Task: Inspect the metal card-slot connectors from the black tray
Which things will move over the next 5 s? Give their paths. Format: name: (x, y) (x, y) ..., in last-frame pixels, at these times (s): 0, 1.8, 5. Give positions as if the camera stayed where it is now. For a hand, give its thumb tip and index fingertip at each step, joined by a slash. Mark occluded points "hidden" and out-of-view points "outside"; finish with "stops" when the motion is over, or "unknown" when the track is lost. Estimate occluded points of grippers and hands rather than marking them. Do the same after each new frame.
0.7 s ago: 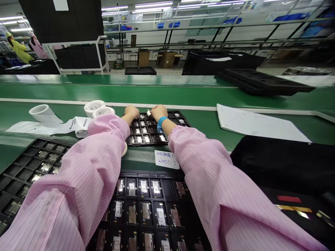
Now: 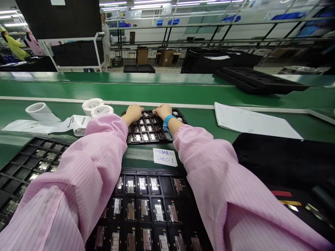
black compartment tray of connectors: (144, 218) (144, 218) (130, 210)
left hand: (145, 115)/(143, 111) (135, 111)/(132, 110) outside/(56, 224)

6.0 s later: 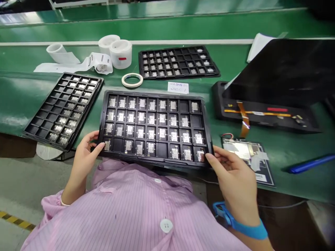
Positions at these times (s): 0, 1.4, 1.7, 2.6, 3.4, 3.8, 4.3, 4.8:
black compartment tray of connectors: (154, 128) (148, 132) stops
metal card-slot connector: (175, 152) (173, 161) (172, 161) (181, 166) (184, 167) stops
metal card-slot connector: (200, 155) (209, 165) (207, 166) (211, 173) (212, 172) (212, 173) (210, 172) (208, 171)
left hand: (103, 142)/(99, 132) (174, 167)/(169, 157) (172, 172)/(168, 158) (189, 173)/(176, 160) (182, 166)/(178, 159) (180, 167)/(179, 160) (179, 167)/(177, 160) (183, 170)/(177, 161)
right hand: (206, 153)/(209, 146) (200, 166)/(196, 163) (196, 168)/(195, 166) (187, 166)/(188, 153) (194, 171)/(200, 182) (195, 171)/(203, 183) stops

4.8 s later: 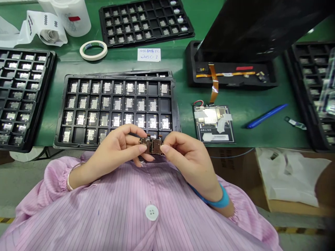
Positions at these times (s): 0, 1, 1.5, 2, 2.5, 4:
left hand: (149, 145)/(145, 138) (153, 142)/(150, 144) (150, 143)/(149, 142) (148, 145)/(150, 144) (143, 143)/(153, 142) (148, 149)/(154, 136)
right hand: (161, 144)/(169, 155) (161, 147)/(167, 159) (160, 147)/(166, 159) (159, 147)/(165, 159) (162, 145)/(167, 157) (157, 145)/(162, 158)

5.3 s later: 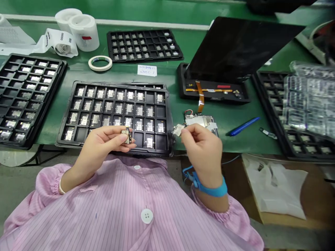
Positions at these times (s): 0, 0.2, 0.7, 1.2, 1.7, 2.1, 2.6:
metal card-slot connector: (126, 136) (132, 132) (152, 150) (149, 159) (151, 164) (143, 165) (144, 162)
left hand: (131, 134)/(131, 131) (134, 135)/(135, 124) (151, 151)/(145, 154) (148, 157)/(139, 172) (149, 166)/(144, 178) (142, 169)/(138, 184) (146, 167)/(135, 178)
right hand: (182, 130)/(183, 139) (182, 128)/(188, 137) (146, 149)/(160, 158) (150, 156)/(157, 163) (155, 158)/(159, 171) (144, 164)/(149, 169) (139, 167)/(153, 167)

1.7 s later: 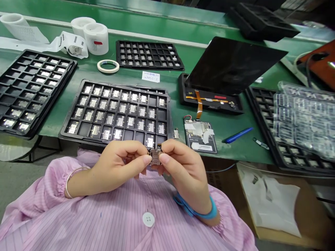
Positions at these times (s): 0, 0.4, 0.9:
metal card-slot connector: (155, 156) (146, 158) (147, 156)
left hand: (153, 158)/(147, 169) (145, 162)/(140, 177) (148, 162)/(136, 173)
right hand: (158, 151)/(161, 164) (148, 156)/(151, 162) (143, 159)/(155, 162)

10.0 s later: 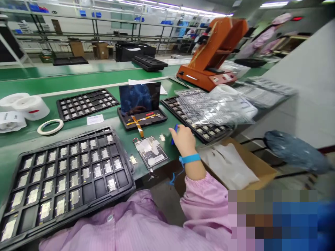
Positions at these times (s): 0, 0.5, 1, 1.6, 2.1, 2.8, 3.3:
blue pen: (174, 134) (182, 144) (199, 167) (135, 182) (140, 181) (125, 184) (121, 176)
thin roll of white masking tape: (50, 127) (50, 127) (78, 126) (108, 163) (105, 199) (96, 170) (85, 175)

